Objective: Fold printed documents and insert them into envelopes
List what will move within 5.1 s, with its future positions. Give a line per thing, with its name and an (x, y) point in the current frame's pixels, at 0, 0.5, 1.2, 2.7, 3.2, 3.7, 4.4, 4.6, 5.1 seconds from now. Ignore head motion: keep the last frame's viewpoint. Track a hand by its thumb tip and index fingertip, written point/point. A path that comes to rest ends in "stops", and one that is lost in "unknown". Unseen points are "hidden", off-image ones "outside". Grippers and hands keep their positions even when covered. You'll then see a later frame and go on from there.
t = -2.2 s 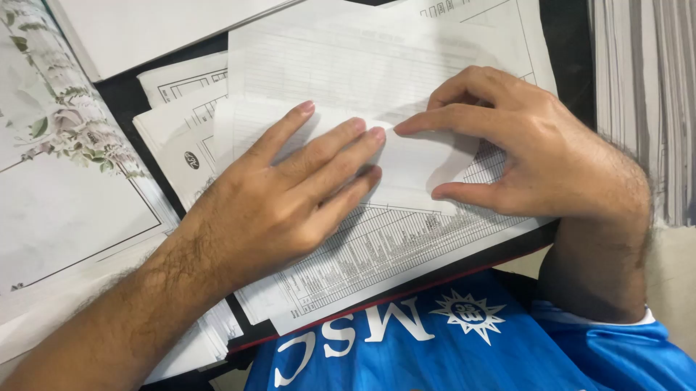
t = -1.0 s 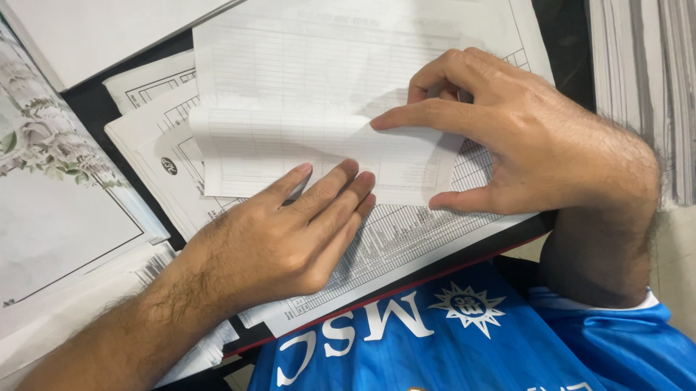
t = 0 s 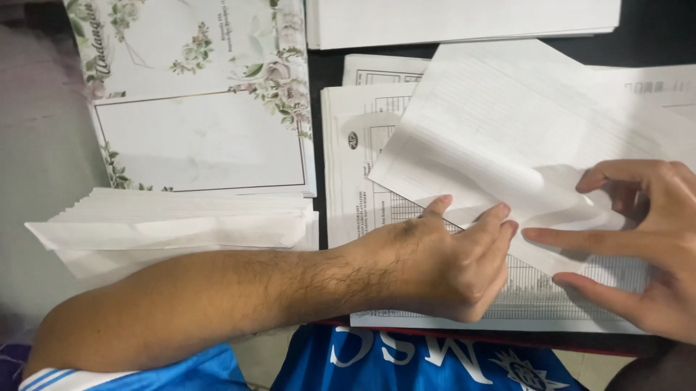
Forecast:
white printed form sheet: (522, 157) (509, 151) (512, 150) (510, 153) (508, 146) (523, 144) (515, 143) (511, 145) (503, 149)
left hand: (478, 241)/(495, 243) (459, 202)/(483, 221) (451, 224)/(464, 214) (447, 221)/(456, 215) (437, 256)/(507, 223) (457, 259)/(508, 225) (456, 252)/(511, 224) (443, 256)/(508, 225) (436, 262)/(506, 224)
right hand: (555, 274)/(534, 232) (557, 275)/(540, 228) (566, 278)/(541, 228) (564, 276)/(547, 224) (561, 283)/(563, 182) (574, 263)/(576, 175) (559, 279)/(559, 172) (556, 284)/(558, 174) (548, 279)/(547, 180)

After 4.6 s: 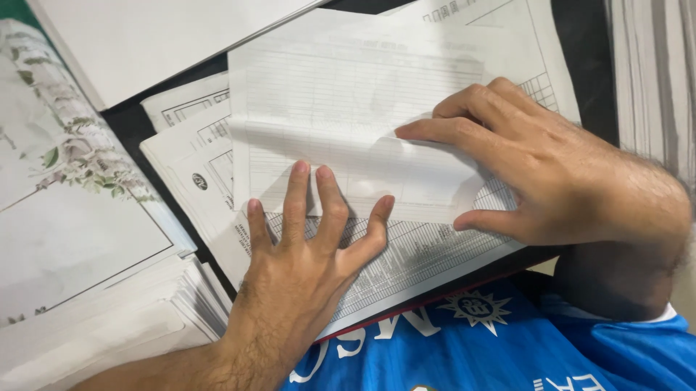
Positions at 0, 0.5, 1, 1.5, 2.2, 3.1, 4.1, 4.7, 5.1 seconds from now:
left hand: (349, 251)/(387, 198) (351, 256)/(380, 201) (349, 248)/(353, 206) (331, 244)/(347, 208) (354, 241)/(358, 209) (360, 240)/(360, 211) (346, 256)/(382, 196) (345, 262)/(385, 198) (330, 258)/(381, 195)
right hand: (459, 231)/(408, 131) (445, 233)/(402, 141) (455, 230)/(411, 140) (458, 231)/(411, 146) (456, 233)/(404, 154) (455, 234)/(405, 153) (467, 202)/(383, 153) (452, 209)/(377, 152) (456, 206)/(368, 149)

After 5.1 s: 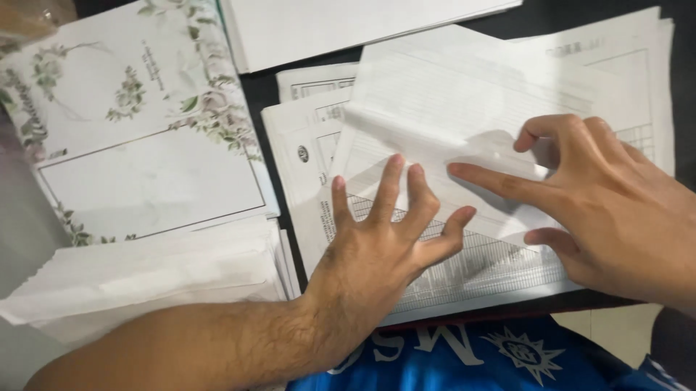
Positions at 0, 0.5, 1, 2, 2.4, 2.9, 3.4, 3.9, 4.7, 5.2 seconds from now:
white printed form sheet: (455, 136) (452, 130) (455, 129) (456, 126) (460, 122) (454, 124) (449, 125) (451, 123) (419, 131) (426, 135)
left hand: (393, 258)/(469, 208) (398, 258)/(469, 206) (414, 265)/(474, 208) (403, 254)/(476, 204) (405, 254)/(475, 209) (402, 254)/(474, 207) (403, 253)/(472, 210) (414, 253)/(468, 204) (464, 205)/(445, 217) (379, 290)/(472, 221)
right hand: (530, 236)/(461, 163) (534, 231)/(456, 156) (544, 239)/(537, 164) (501, 235)/(455, 165) (470, 222)/(434, 138) (531, 230)/(506, 149) (444, 232)/(427, 115) (464, 247)/(437, 126) (413, 255)/(388, 128) (352, 211)/(335, 100)

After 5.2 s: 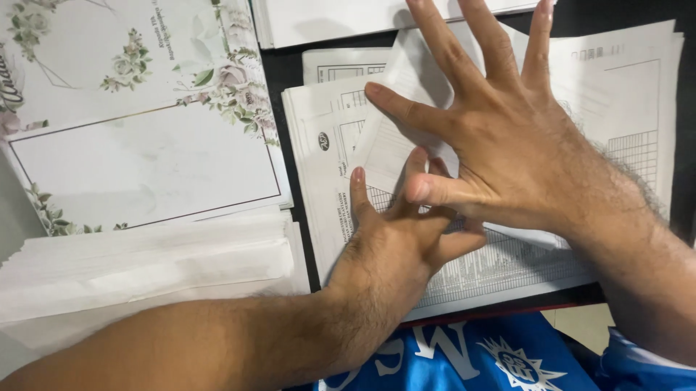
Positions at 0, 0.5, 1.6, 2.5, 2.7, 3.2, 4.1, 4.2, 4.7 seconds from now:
white printed form sheet: (457, 130) (481, 133) (487, 130) (501, 130) (503, 128) (497, 126) (511, 122) (533, 111) (523, 119)
left hand: (388, 289)/(489, 220) (407, 250)/(474, 213) (417, 196)/(409, 100) (364, 179)/(404, 95) (367, 174)/(403, 94) (367, 190)/(370, 71) (426, 156)/(443, 169) (466, 172)/(471, 179) (441, 199)/(454, 175)
right hand: (404, 202)/(365, 88) (481, 225)/(433, 102) (441, 217)/(443, 112) (559, 253)/(585, 163) (560, 257)/(595, 182) (563, 258)/(596, 184) (585, 268)/(636, 148) (588, 270)/(630, 160) (592, 233)/(611, 171)

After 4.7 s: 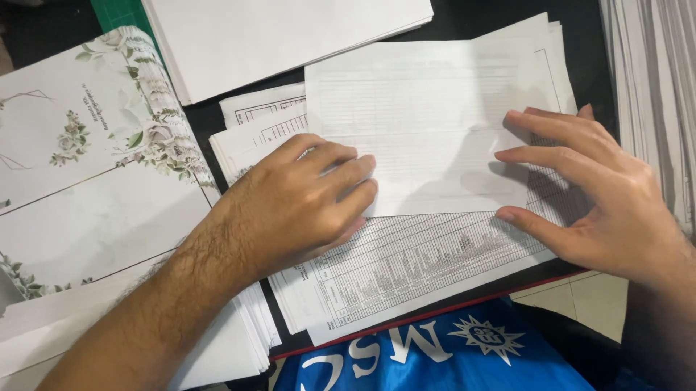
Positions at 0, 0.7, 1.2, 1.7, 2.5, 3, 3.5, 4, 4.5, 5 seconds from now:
white printed form sheet: (415, 128) (461, 161) (438, 180) (431, 176) (435, 181) (430, 187) (430, 194) (428, 203) (432, 194) (441, 188)
left hand: (362, 211)/(364, 188) (373, 207)/(373, 118) (336, 172)/(369, 135) (338, 170)/(374, 144) (357, 189)/(386, 150) (350, 189)/(391, 159) (352, 193)/(397, 165) (347, 197)/(396, 174) (359, 192)/(380, 163) (358, 186)/(373, 164)
right hand: (502, 219)/(503, 160) (569, 168)/(606, 84) (543, 237)/(524, 203) (520, 183)/(512, 163) (529, 160)/(556, 104) (546, 154)/(540, 145) (547, 158)/(545, 156) (560, 156)/(557, 155) (562, 148)/(566, 146) (575, 148)/(579, 149)

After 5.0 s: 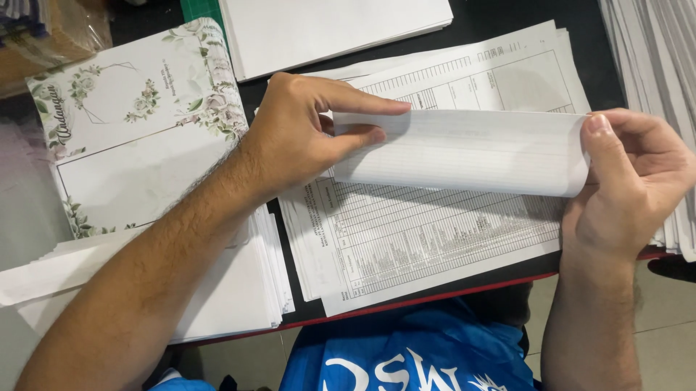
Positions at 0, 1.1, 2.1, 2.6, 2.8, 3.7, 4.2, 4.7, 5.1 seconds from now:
white printed form sheet: (461, 151) (456, 148) (431, 131) (438, 134) (437, 137) (420, 133) (416, 136) (416, 137) (409, 136)
left hand: (386, 136)/(401, 108) (384, 127)/(397, 98) (363, 107)/(378, 83) (362, 117)/(376, 94) (357, 121)/(375, 97) (313, 170)/(373, 117) (345, 156)/(328, 110) (289, 180)/(330, 124) (330, 184)/(339, 151)
right hand: (590, 120)/(593, 123) (591, 120)/(592, 122) (536, 104)/(528, 96) (537, 108)/(516, 104) (532, 108)/(510, 109) (499, 142)/(495, 118) (483, 155)/(497, 117) (451, 181)/(458, 119) (420, 191)/(466, 120)

